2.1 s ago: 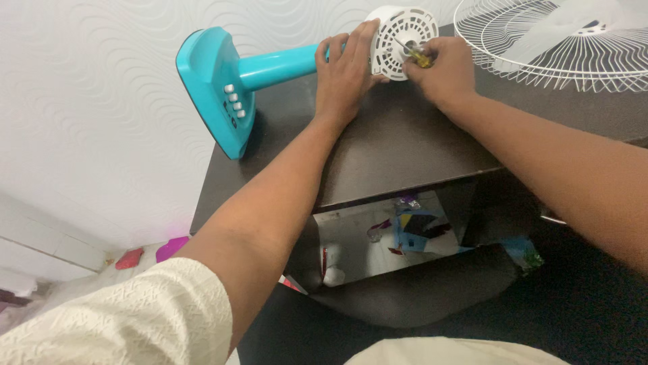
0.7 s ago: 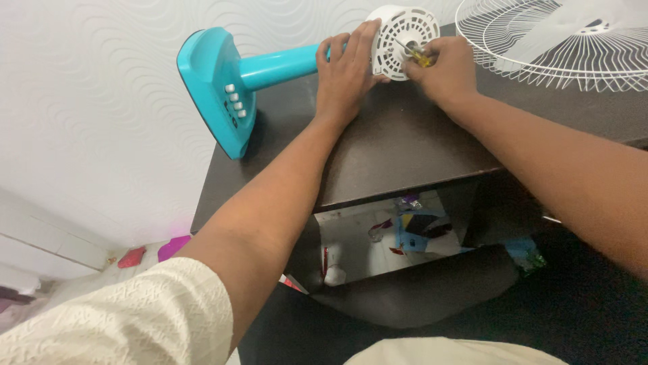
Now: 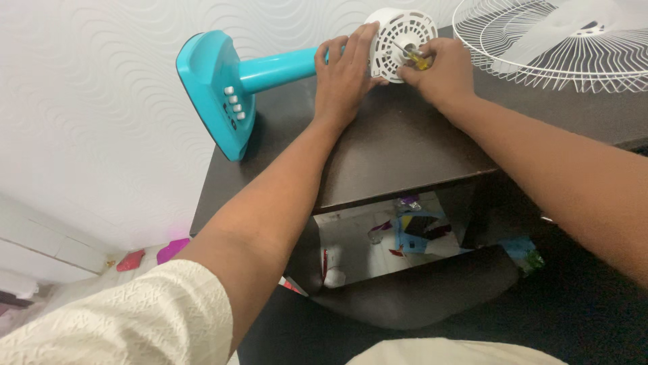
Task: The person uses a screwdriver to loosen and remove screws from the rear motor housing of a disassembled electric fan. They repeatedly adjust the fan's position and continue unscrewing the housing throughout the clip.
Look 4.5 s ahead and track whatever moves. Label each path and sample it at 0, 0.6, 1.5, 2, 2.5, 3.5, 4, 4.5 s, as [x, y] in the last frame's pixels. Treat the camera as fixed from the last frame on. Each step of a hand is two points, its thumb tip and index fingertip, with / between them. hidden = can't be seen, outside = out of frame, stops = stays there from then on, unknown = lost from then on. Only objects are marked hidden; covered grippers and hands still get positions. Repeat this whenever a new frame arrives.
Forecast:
yellow-handled screwdriver: [415, 59] [412, 60] [414, 61] [413, 61] [411, 61] outside [486, 39] [487, 33]
left hand: [384, 85]/[373, 24] [385, 87]/[374, 25] [385, 86]/[374, 24] [384, 87]/[373, 25] [383, 88]/[374, 27] [376, 89]/[372, 30] [376, 91]/[374, 35] [375, 93]/[373, 37]
right hand: [404, 73]/[414, 65] [406, 69]/[416, 64] [404, 75]/[414, 63] [403, 71]/[416, 66] [404, 72]/[421, 66] [486, 29]/[489, 21] [482, 60]/[489, 53] [478, 55]/[480, 37]

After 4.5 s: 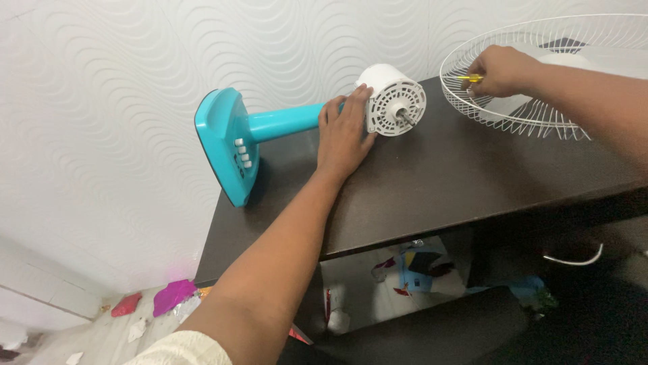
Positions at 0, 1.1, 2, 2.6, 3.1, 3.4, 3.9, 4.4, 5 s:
yellow-handled screwdriver: [473, 78] [407, 125] [403, 113] [402, 115] [403, 114] [419, 120] [404, 114] stops
right hand: [467, 98]/[467, 81] [411, 127]/[409, 131] [409, 111]/[400, 121] [408, 111]/[399, 121] [407, 118]/[405, 122] [405, 120]/[404, 114] [409, 112]/[404, 125] stops

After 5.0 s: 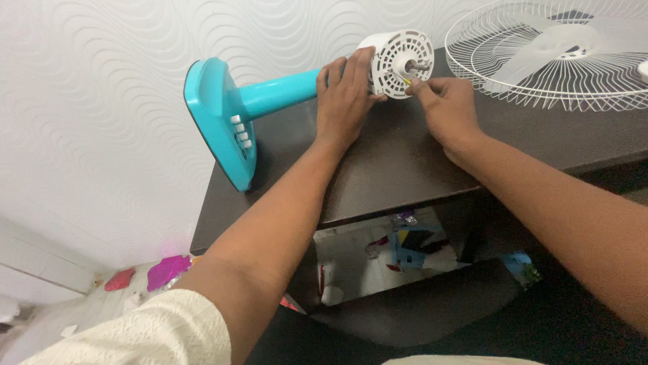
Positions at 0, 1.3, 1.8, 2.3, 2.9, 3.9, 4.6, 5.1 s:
yellow-handled screwdriver: [408, 82] [408, 82] [393, 69] [398, 76] [398, 82] [400, 86] [404, 81] [405, 84]
left hand: [383, 101]/[369, 47] [378, 95]/[365, 46] [378, 95]/[365, 47] [377, 99]/[367, 48] [376, 103]/[369, 50] [378, 107]/[374, 54] [377, 113]/[374, 57] [379, 107]/[375, 61]
right hand: [414, 81]/[407, 93] [398, 83]/[398, 68] [392, 68]/[415, 75] [397, 80]/[414, 84] [398, 85]/[409, 81] [406, 93]/[402, 86] [400, 86]/[409, 80] [402, 83]/[419, 90]

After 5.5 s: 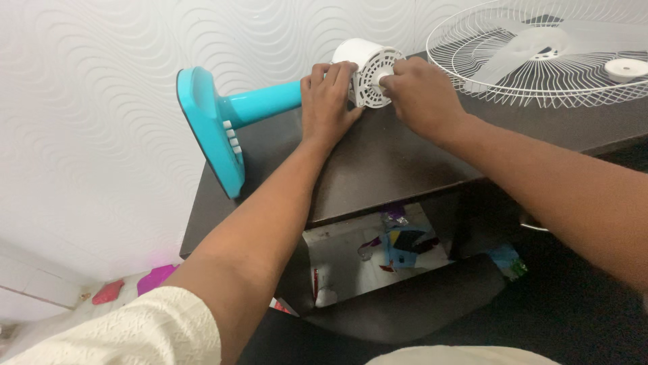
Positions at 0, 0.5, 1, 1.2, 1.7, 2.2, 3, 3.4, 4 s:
right hand: [385, 90]/[386, 87] [379, 89]/[394, 93] [383, 93]/[388, 88] [380, 88]/[395, 93] [376, 91]/[392, 90] [380, 94]/[383, 88] [376, 89]/[391, 89] [378, 93]/[392, 92] [377, 91]/[396, 96]

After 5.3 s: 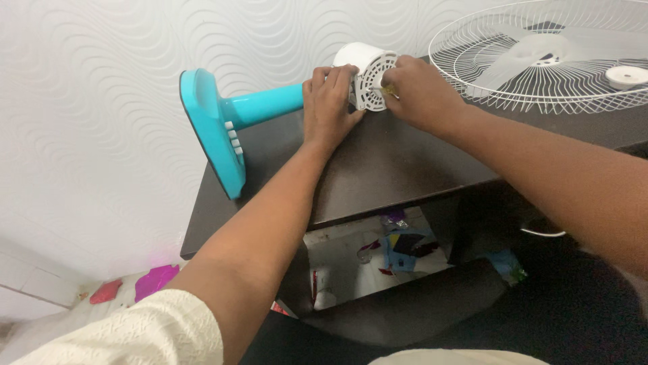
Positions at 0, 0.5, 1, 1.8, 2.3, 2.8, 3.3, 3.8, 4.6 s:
yellow-handled screwdriver: [388, 89] [385, 91] [384, 92] [385, 90] [387, 91] [393, 91] [398, 96] stops
right hand: [382, 95]/[389, 89] [383, 95]/[385, 86] [380, 94]/[393, 92] [382, 95]/[385, 90] [391, 94]/[387, 90] [386, 95]/[396, 85] [395, 99]/[401, 89] [393, 98]/[397, 89] [389, 95]/[400, 97]

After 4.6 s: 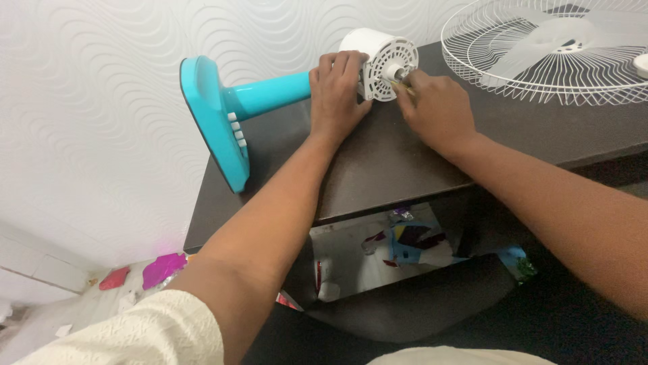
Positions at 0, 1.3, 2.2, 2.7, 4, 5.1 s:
yellow-handled screwdriver: [405, 87] [402, 87] [405, 90] [402, 92] [403, 104] [417, 84]
right hand: [395, 86]/[407, 88] [396, 91]/[403, 81] [390, 86]/[409, 91] [393, 92]/[405, 82] [396, 104]/[402, 94] [402, 80]/[414, 81]

